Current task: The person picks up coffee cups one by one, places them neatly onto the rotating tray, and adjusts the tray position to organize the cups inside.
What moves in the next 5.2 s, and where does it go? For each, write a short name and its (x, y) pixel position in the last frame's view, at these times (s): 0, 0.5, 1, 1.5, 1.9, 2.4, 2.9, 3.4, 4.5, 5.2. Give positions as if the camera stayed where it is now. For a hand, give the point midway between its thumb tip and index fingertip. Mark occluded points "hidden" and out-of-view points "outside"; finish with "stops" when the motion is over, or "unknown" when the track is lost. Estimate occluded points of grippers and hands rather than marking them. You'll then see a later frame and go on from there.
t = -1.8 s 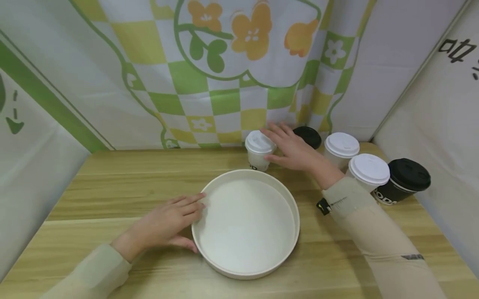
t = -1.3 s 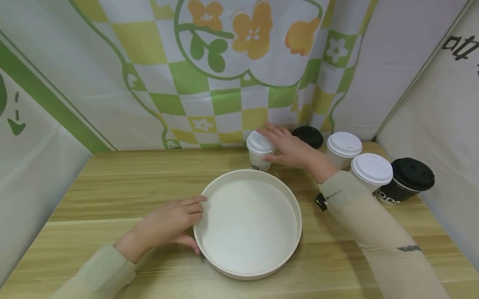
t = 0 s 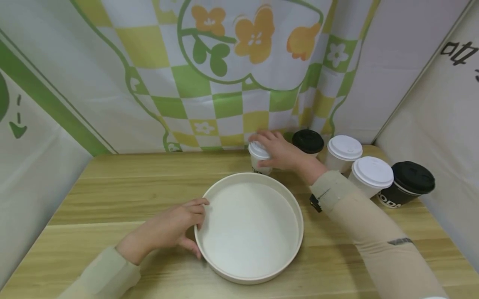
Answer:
white paper cup with white lid: (262, 154) (267, 155) (271, 155) (278, 158) (275, 176) (264, 208) (258, 229) (256, 241) stops
right hand: (247, 153) (253, 151) (258, 153) (264, 161) (259, 181) (249, 215) (243, 238) (242, 251) (238, 257) (246, 241)

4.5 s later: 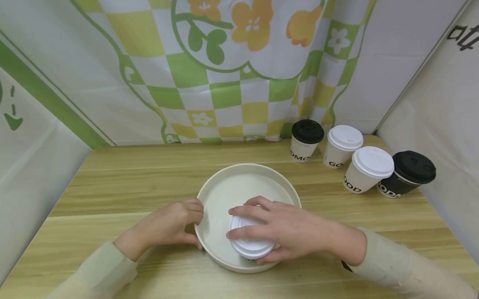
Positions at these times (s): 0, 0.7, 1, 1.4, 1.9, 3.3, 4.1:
right hand: (237, 249) (244, 233) (256, 209) (271, 185) (295, 165) (380, 153) (379, 160)

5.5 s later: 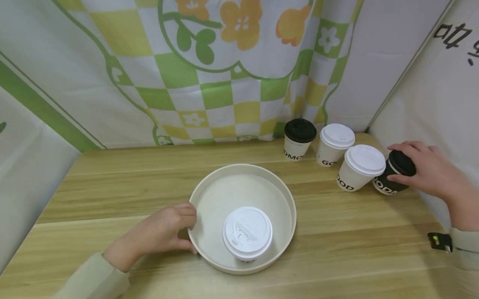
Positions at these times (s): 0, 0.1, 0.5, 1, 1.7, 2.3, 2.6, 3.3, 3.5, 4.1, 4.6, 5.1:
black paper cup with black lid: (395, 173) (397, 171) (404, 165) (409, 161) (418, 132) (376, 131) (347, 145) (323, 168) (322, 171) (318, 179) (318, 184) (318, 184)
right hand: (378, 164) (381, 162) (387, 156) (392, 152) (408, 122) (359, 126) (333, 142) (307, 164) (306, 168) (303, 174) (301, 182) (301, 183)

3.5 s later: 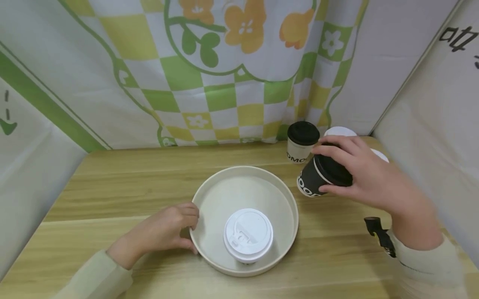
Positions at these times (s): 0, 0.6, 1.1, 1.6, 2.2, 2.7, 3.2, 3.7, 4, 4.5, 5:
white paper cup with white lid: (249, 237) (249, 237) (249, 237) (249, 237) (249, 237) (249, 237) (239, 237) (234, 236) (235, 236) (235, 236) (230, 235)
black paper cup with black lid: (323, 174) (320, 181) (320, 187) (320, 187) (320, 187) (319, 187) (319, 188) (317, 190) (315, 192) stops
left hand: (188, 240) (188, 239) (187, 239) (186, 237) (194, 238) (193, 248) (191, 242) (189, 236) (193, 241) (195, 247) (192, 241)
right hand: (308, 170) (305, 176) (303, 184) (303, 186) (303, 183) (304, 183) (302, 185) (300, 187) (297, 189) (298, 194) unknown

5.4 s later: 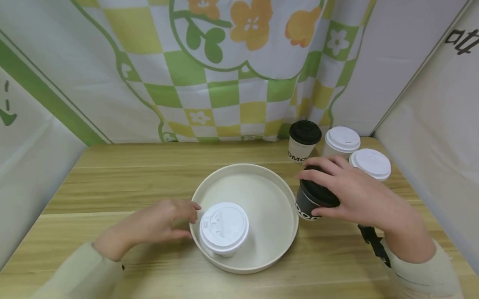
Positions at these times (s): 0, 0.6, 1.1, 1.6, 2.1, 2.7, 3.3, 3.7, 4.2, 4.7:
white paper cup with white lid: (225, 229) (225, 229) (225, 229) (219, 225) (217, 224) stops
black paper cup with black lid: (317, 195) (308, 194) (290, 201) (282, 212) (272, 225) (268, 232) stops
right hand: (298, 195) (289, 197) (271, 209) (263, 223) (254, 237) (249, 248) (245, 250) (244, 248) (242, 250) (259, 209)

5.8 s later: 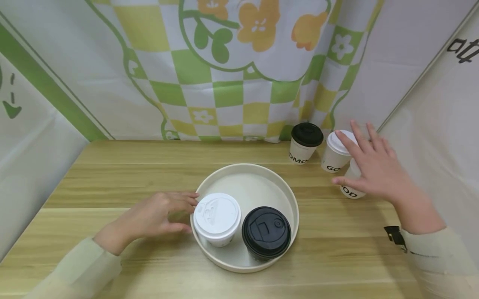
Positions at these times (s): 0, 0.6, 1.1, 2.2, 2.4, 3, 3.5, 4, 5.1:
white paper cup with white lid: (360, 176) (360, 176) (360, 176) (357, 176) (358, 177) (360, 179) (354, 180) (346, 179) (327, 181)
right hand: (326, 157) (338, 156) (342, 159) (345, 166) (344, 167) (343, 169) (338, 169) (330, 171) (315, 176)

